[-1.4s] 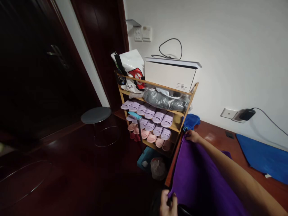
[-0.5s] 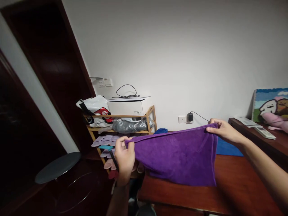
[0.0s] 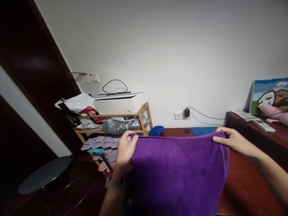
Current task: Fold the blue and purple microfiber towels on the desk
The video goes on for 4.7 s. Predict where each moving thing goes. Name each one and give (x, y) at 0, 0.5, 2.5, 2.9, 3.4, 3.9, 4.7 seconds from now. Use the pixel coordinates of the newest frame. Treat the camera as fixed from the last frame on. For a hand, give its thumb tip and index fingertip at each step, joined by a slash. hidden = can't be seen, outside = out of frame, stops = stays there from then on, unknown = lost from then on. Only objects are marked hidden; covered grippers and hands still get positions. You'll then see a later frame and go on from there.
purple microfiber towel: (178, 174) (181, 161) (178, 169) (178, 169) (179, 174) (179, 176) (179, 173)
left hand: (137, 135)/(136, 135) (157, 166)/(153, 171) (151, 183)/(150, 188) (150, 183)/(149, 191) (148, 192)/(146, 196) (155, 149)/(155, 149) (156, 149)/(156, 152)
right hand: (212, 138)/(218, 141) (204, 166)/(207, 170) unknown

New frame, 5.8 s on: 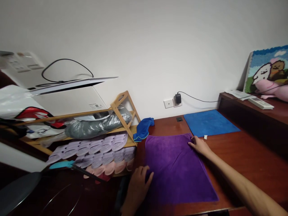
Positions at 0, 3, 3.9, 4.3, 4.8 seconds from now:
purple microfiber towel: (175, 167) (174, 175) (172, 172) (171, 170) (173, 175)
left hand: (150, 172)/(149, 169) (141, 187)/(144, 184) (160, 153)/(159, 145) (155, 156)/(153, 147) (163, 160)/(162, 150)
right hand: (190, 143)/(191, 141) (186, 143)/(185, 139) (176, 142)/(178, 135) (178, 163)/(180, 150) (180, 155)/(183, 145)

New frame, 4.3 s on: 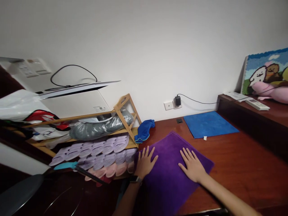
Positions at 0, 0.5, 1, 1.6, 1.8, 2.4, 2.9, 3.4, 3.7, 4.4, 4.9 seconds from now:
purple microfiber towel: (171, 170) (173, 175) (176, 178) (179, 173) (176, 173) stops
left hand: (156, 157)/(154, 148) (164, 160)/(162, 151) (166, 160)/(163, 151) (178, 147)/(176, 140) (164, 147)/(161, 141) (158, 148)/(155, 141) (176, 146)/(173, 140) (157, 147)/(154, 141) (160, 146)/(159, 139) (157, 149)/(152, 143) (161, 149)/(159, 141)
right hand: (178, 163)/(180, 151) (180, 156)/(183, 145) (181, 145)/(183, 138) (182, 145)/(185, 137) (182, 145)/(185, 137) (182, 144)/(184, 137) (183, 144)/(184, 137) (183, 143)/(184, 136) (182, 144)/(184, 136) (183, 143)/(185, 136) (184, 150)/(186, 142)

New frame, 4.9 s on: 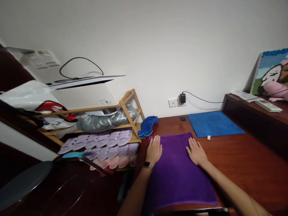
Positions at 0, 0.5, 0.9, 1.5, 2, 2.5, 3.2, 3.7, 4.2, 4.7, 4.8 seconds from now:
left hand: (163, 145)/(162, 137) (169, 154)/(165, 145) (159, 157)/(156, 147) (189, 168)/(187, 157) (157, 176)/(153, 164) (182, 175)/(180, 162) (156, 179)/(150, 168) (180, 181)/(178, 167) (161, 187)/(154, 173) (173, 184)/(170, 169) (188, 182)/(185, 167)
right hand: (187, 147)/(189, 139) (187, 147)/(189, 139) (189, 157)/(191, 147) (192, 164)/(193, 153) (192, 169)/(194, 156) (193, 175)/(195, 160) (198, 184)/(198, 167) (202, 187)/(202, 170) (204, 188)/(203, 170) (200, 182)/(199, 166) (200, 181)/(198, 166)

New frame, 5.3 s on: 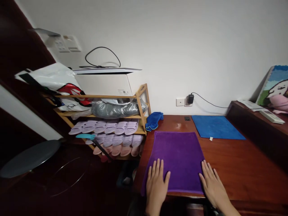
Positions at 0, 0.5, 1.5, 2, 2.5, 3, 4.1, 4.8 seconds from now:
left hand: (168, 172)/(164, 159) (161, 172)/(157, 161) (167, 163)/(163, 153) (163, 164)/(159, 154) (191, 154)/(188, 146) (163, 150)/(160, 143) (171, 144)/(169, 137) (167, 144)/(165, 137)
right hand: (199, 175)/(201, 162) (199, 171)/(200, 160) (198, 167)/(199, 157) (196, 157)/(198, 149) (196, 157)/(197, 149) (195, 154)/(196, 146) (194, 150)/(195, 143) (192, 143)/(193, 137)

